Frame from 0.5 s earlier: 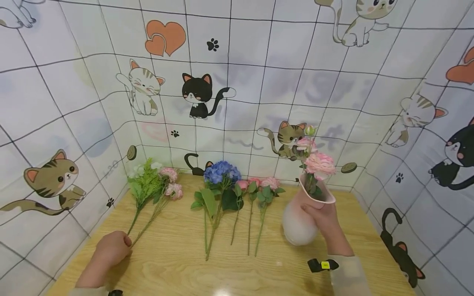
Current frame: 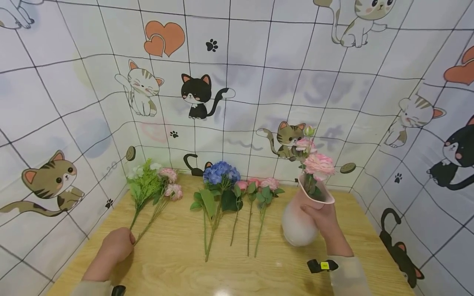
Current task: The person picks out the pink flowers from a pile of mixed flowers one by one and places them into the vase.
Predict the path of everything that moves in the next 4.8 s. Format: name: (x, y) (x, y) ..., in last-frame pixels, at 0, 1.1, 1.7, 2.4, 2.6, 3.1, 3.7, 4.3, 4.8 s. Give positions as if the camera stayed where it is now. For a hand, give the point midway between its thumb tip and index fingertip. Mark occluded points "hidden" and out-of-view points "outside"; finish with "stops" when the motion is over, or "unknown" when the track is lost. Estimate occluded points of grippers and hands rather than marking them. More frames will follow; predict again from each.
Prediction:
pink peony stem with two blooms and a bud: (163, 198) (166, 198) (168, 198) (175, 180) (182, 173) (205, 165) (213, 160) (220, 153) (232, 151)
left hand: (131, 247) (145, 240) (144, 242) (161, 229) (170, 223) (196, 216) (206, 212) (214, 208) (226, 210)
right hand: (311, 192) (311, 191) (310, 192) (311, 192) (310, 191) (310, 192) (330, 194) (362, 189) (302, 189)

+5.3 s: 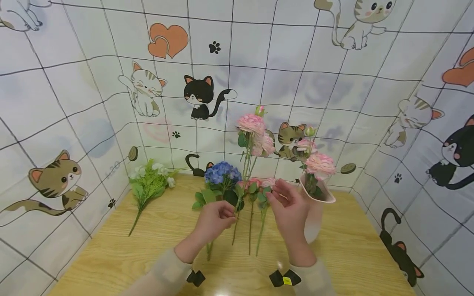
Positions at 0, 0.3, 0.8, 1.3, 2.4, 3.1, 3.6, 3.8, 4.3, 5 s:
pink peony stem with two blooms and a bud: (252, 154) (257, 158) (267, 167) (266, 168) (267, 169) (283, 166) (315, 156) (317, 156) (331, 156) (337, 155)
left hand: (238, 217) (244, 223) (249, 230) (252, 233) (255, 236) (259, 231) (275, 224) (283, 221) (299, 214) (308, 213)
right hand: (275, 188) (265, 192) (257, 198) (259, 199) (261, 204) (278, 202) (306, 191) (308, 189) (319, 189) (326, 184)

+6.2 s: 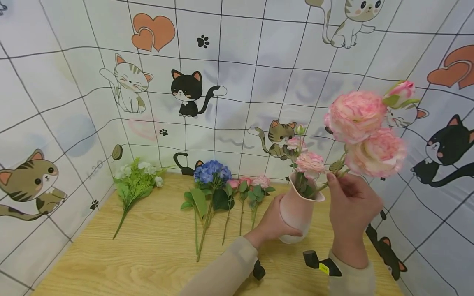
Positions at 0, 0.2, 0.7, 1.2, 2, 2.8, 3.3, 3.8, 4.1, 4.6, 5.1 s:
pink peony stem with two blooms and a bud: (354, 151) (351, 152) (336, 157) (332, 162) (342, 181) (337, 190) (328, 191) (319, 192) (314, 193) stops
right hand: (336, 177) (335, 177) (328, 181) (326, 185) (324, 183) (317, 189) unknown

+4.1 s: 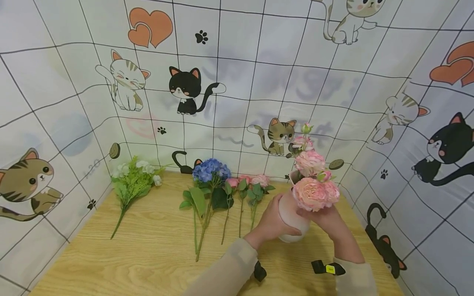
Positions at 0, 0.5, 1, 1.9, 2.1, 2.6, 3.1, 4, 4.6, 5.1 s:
left hand: (297, 212) (297, 212) (297, 212) (297, 211) (297, 212) (298, 211) (295, 209) (257, 204) (240, 220) (233, 227)

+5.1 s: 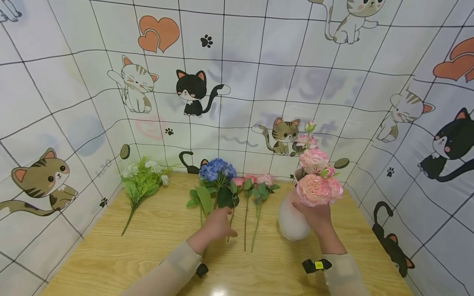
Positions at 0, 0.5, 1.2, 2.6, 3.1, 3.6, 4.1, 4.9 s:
pink rose stem: (235, 203) (235, 203) (235, 203) (236, 202) (236, 201) (239, 194) (242, 178) (242, 163)
left hand: (238, 224) (234, 231) (231, 236) (224, 236) (227, 234) (230, 227) (234, 220) (237, 215)

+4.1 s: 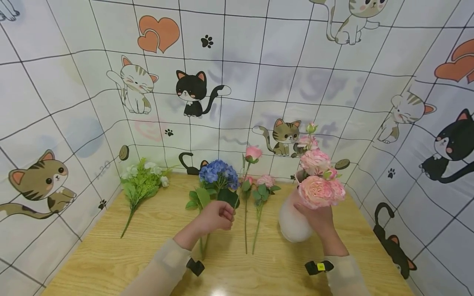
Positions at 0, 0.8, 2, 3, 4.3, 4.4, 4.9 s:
pink rose stem: (244, 179) (244, 164) (270, 180) (288, 196) (300, 201) (309, 200) (416, 195)
left hand: (235, 222) (238, 217) (255, 236) (263, 251) (259, 243) (258, 242) (285, 216)

